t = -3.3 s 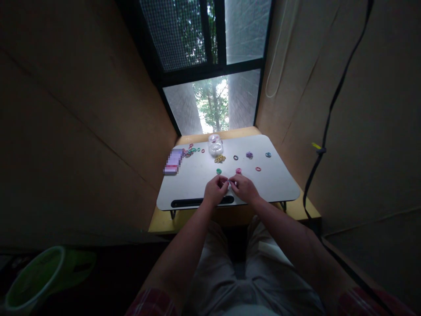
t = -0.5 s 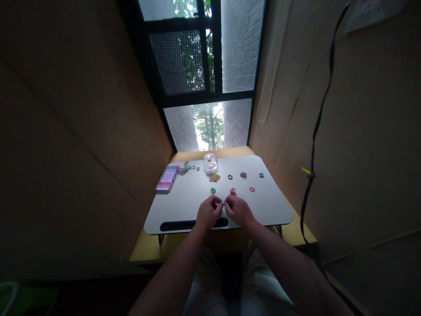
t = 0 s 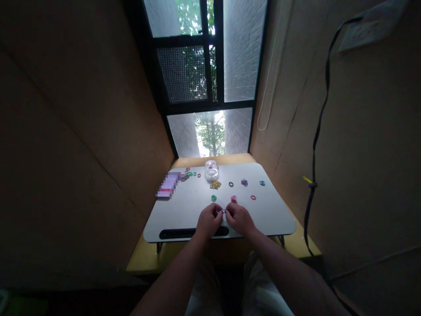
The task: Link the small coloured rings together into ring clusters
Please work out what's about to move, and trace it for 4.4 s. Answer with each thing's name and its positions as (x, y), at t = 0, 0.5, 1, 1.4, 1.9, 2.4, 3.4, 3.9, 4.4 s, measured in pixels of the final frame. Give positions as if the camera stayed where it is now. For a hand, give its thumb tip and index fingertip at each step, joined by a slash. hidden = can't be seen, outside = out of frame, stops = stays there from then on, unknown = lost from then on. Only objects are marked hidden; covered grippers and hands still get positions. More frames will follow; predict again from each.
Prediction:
small blue ring: (224, 211) (224, 210) (224, 211) (224, 210) (237, 201) (264, 186) (262, 183) hidden hidden
left hand: (222, 212)/(221, 213) (222, 212)/(221, 213) (222, 213)/(221, 213) (222, 212)/(220, 213) (222, 212)/(221, 212) (222, 212)/(222, 213) (223, 213)/(222, 214) (221, 211)/(221, 212) (195, 202)/(193, 196)
right hand: (228, 211)/(228, 214) (228, 211)/(228, 215) (227, 211)/(228, 214) (228, 210)/(228, 213) (239, 203)/(238, 205) (264, 186)/(264, 189) (266, 186)/(266, 188) (243, 211)/(247, 217) (231, 215)/(234, 220)

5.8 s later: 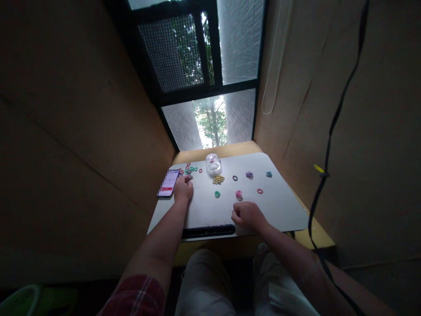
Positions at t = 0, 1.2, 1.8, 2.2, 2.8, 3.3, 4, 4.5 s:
small pink ring cluster: hidden (199, 199) (230, 210) stops
left hand: (189, 181)/(189, 177) (202, 198)/(198, 199) (228, 210)/(227, 212) (228, 209)/(227, 211) (229, 211)/(228, 211) (232, 216)/(231, 207) (229, 214)/(230, 211) (231, 214)/(231, 210)
right hand: (235, 212)/(238, 216) (234, 210)/(237, 213) (233, 211)/(234, 207) (233, 213)/(232, 207) (233, 211)/(233, 210) (233, 209)/(235, 210) stops

